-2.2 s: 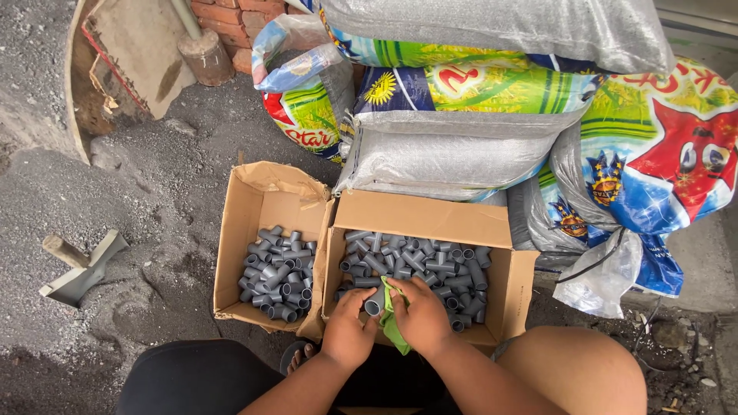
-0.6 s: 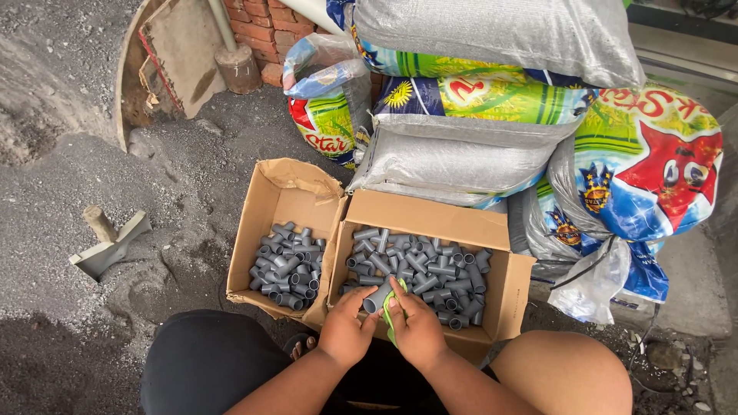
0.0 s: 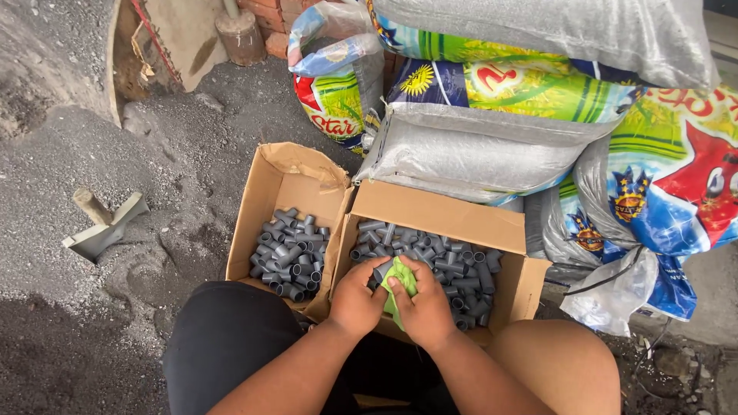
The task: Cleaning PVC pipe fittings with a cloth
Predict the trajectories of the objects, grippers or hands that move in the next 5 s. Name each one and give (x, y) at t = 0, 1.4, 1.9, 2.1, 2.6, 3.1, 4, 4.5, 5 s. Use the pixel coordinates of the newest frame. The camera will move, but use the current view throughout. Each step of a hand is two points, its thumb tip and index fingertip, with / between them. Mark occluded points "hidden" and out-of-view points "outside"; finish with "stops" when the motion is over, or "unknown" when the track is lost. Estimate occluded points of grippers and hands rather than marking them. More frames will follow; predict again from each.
green cloth: (399, 286) (390, 313) (385, 313) (393, 317) (391, 309) (386, 310) (390, 314) (400, 305) (409, 313)
gray PVC tee fitting: (382, 272) (374, 312) (368, 311) (375, 307) (373, 305) (370, 304) (377, 305) (385, 306) (409, 286)
left hand: (384, 284)/(387, 257) (375, 324)/(376, 298) (363, 322)/(376, 294) (368, 320)/(377, 294) (371, 318)/(378, 289) (370, 313)/(375, 288) (370, 318)/(385, 290) (380, 311)/(383, 298) (410, 400)/(408, 366)
right hand: (393, 281)/(403, 258) (393, 310)/(390, 286) (380, 316)/(379, 293) (395, 304)/(396, 281) (389, 308)/(388, 284) (382, 314)/(381, 286) (389, 308)/(385, 289) (381, 316)/(395, 278) (420, 277)/(415, 272)

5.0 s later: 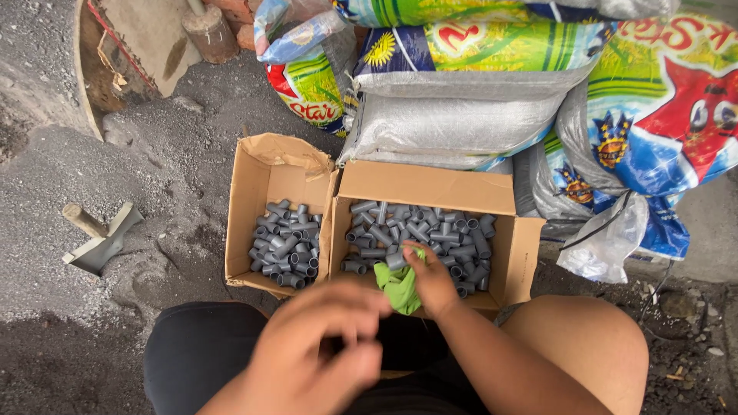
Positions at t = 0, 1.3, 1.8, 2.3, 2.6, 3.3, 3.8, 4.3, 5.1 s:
green cloth: (400, 285) (402, 278) (403, 271) (391, 268) (390, 259) (383, 264) (375, 268) (377, 267) (365, 283)
gray PVC tee fitting: (398, 259) (402, 248) (394, 244) (377, 247) (370, 243) (374, 249) (364, 269) (352, 283) (361, 253)
right hand: (406, 249)/(402, 245) (411, 232)/(411, 232) (405, 233)/(401, 227) (396, 243)/(385, 226) (393, 242)/(381, 224) (363, 268)/(388, 225) (355, 289)/(376, 231) (371, 273)/(378, 240) (363, 282)/(356, 263)

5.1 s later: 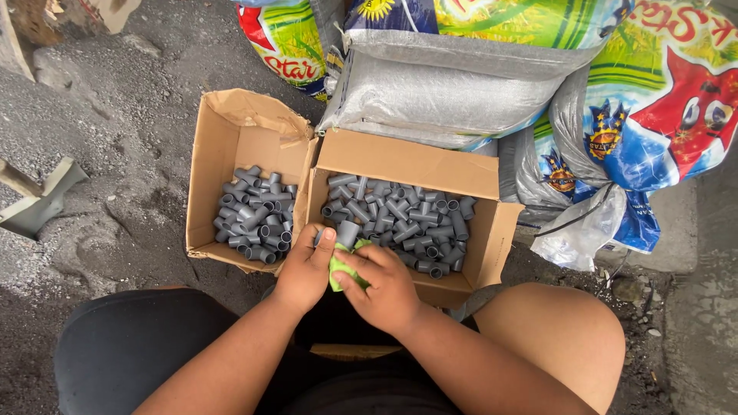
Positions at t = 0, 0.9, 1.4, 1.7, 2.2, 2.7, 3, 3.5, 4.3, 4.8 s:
green cloth: (345, 269) (363, 236) (365, 248) (368, 250) (356, 276) (351, 254) (348, 252) (359, 248) (364, 250) (364, 259)
gray PVC tee fitting: (341, 235) (341, 247) (344, 247) (348, 248) (343, 240) (350, 241) (343, 237) (344, 249) (349, 256) (348, 247)
left hand: (327, 229)/(330, 243) (325, 222)/(343, 229) (357, 246)/(348, 231) (362, 254)/(357, 234) (345, 235)/(324, 244) (336, 233)/(332, 258) (330, 228)/(345, 257) (347, 242)/(332, 263) (347, 244)/(336, 265) (338, 247)/(341, 252)
right hand: (343, 268)/(336, 247) (367, 242)/(357, 223) (368, 242)/(356, 234) (367, 243)/(358, 241) (344, 278)/(335, 270) (353, 264)/(341, 248) (351, 258)/(343, 245) (356, 254)/(358, 232) (362, 246)/(372, 251) (367, 251)/(364, 260)

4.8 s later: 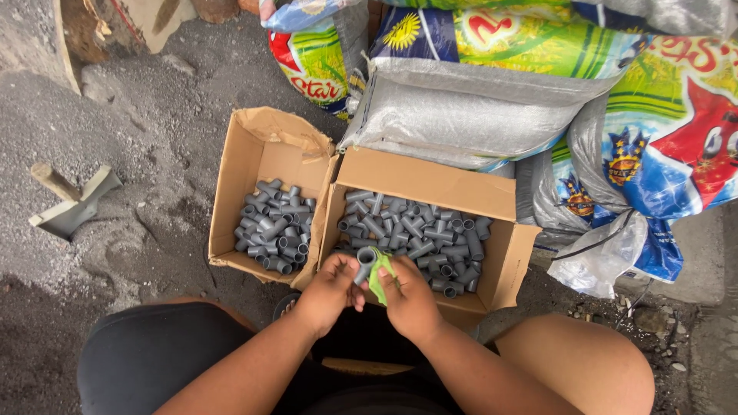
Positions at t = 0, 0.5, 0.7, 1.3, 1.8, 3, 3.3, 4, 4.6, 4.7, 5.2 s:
green cloth: (381, 276) (385, 270) (392, 267) (426, 253) (497, 251) (451, 235) (423, 236) (387, 281) (379, 292) (388, 283) (398, 278)
gray PVC tee fitting: (364, 263) (306, 247) (286, 243) (305, 221) (294, 213) stops
gray PVC tee fitting: hidden hidden hidden hidden hidden (369, 227) (386, 223) (368, 276) (379, 271) (372, 284) (377, 287)
left hand: (355, 262)/(357, 267) (306, 249)/(298, 251) (292, 243)/(286, 244) (310, 220)/(305, 215) (372, 260)/(369, 246) (373, 226)/(368, 223) (381, 237)/(373, 229) (362, 288)/(356, 281) (356, 289)/(366, 272) (362, 293)/(368, 273) (369, 295)/(375, 272)
right hand: (383, 268)/(380, 276) (399, 251)/(391, 258) (410, 243)/(405, 246) (459, 222)/(451, 228) (529, 221)/(515, 228) (446, 207)/(442, 204) (424, 227)/(420, 219) (390, 292)/(388, 270) (377, 304)/(374, 277) (391, 294)/(387, 268) (388, 296)/(387, 266)

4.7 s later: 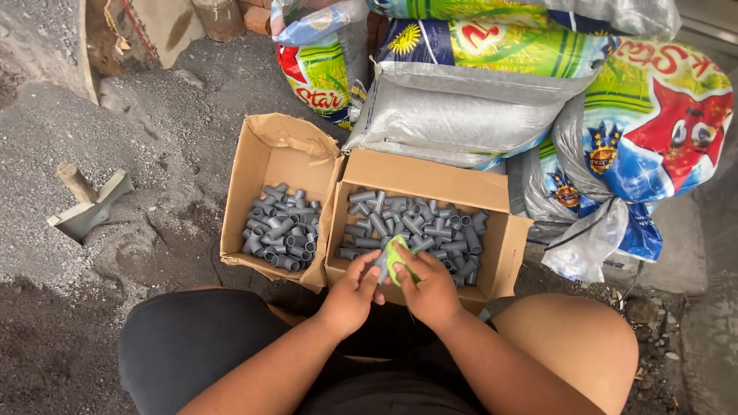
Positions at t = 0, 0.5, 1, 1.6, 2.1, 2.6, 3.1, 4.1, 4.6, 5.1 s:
green cloth: (398, 258) (406, 255) (405, 262) (409, 260) (408, 261) (409, 258) (411, 257) (426, 256) (417, 268) (418, 268)
gray PVC tee fitting: (383, 262) (387, 265) (386, 255) (392, 260) (391, 257) (386, 260) (388, 258) (396, 253) stops
left hand: (373, 270)/(377, 254) (380, 271)/(384, 253) (376, 277)/(368, 251) (383, 273)/(382, 251) (389, 280)/(383, 250) (391, 280)/(373, 243) (390, 279)/(375, 238) (394, 270)/(393, 243) (397, 268)/(400, 239) (393, 264)/(395, 229)
right hand: (401, 269)/(396, 245) (397, 272)/(396, 246) (389, 278)/(385, 252) (400, 275)/(398, 257) (402, 275)/(397, 265) (408, 266)/(402, 251) (406, 265)/(402, 250) (420, 255)/(425, 231) (406, 269)/(414, 244) (414, 256)/(411, 262)

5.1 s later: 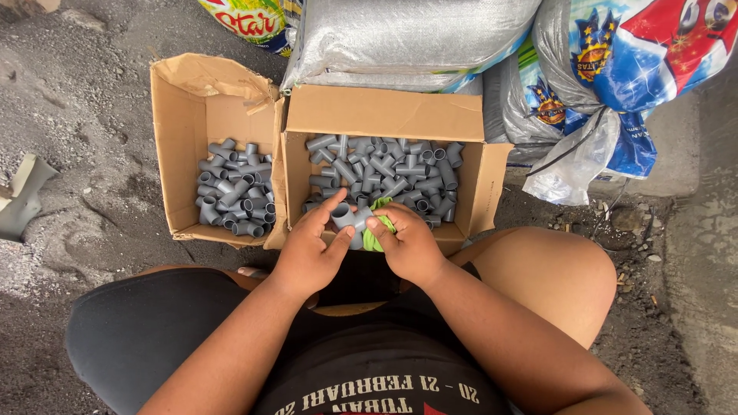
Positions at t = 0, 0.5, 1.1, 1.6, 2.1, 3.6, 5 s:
green cloth: (376, 229) (379, 228) (374, 229) (366, 226) (375, 239) (375, 223) (357, 229)
gray PVC tee fitting: (352, 221) (352, 221) (353, 233) (346, 232) (347, 249) (349, 237) (343, 224)
left hand: (345, 231)/(343, 190) (346, 235)/(344, 192) (348, 255)/(361, 227) (345, 258)/(360, 233) (358, 244)/(362, 240) (341, 238)/(353, 204) (342, 208)/(348, 221)
right hand: (370, 217)/(368, 224) (365, 224)/(369, 228) (365, 227)/(360, 215) (363, 227)/(358, 230) (360, 241)/(371, 223) (376, 219)/(373, 209) (357, 231)/(354, 212)

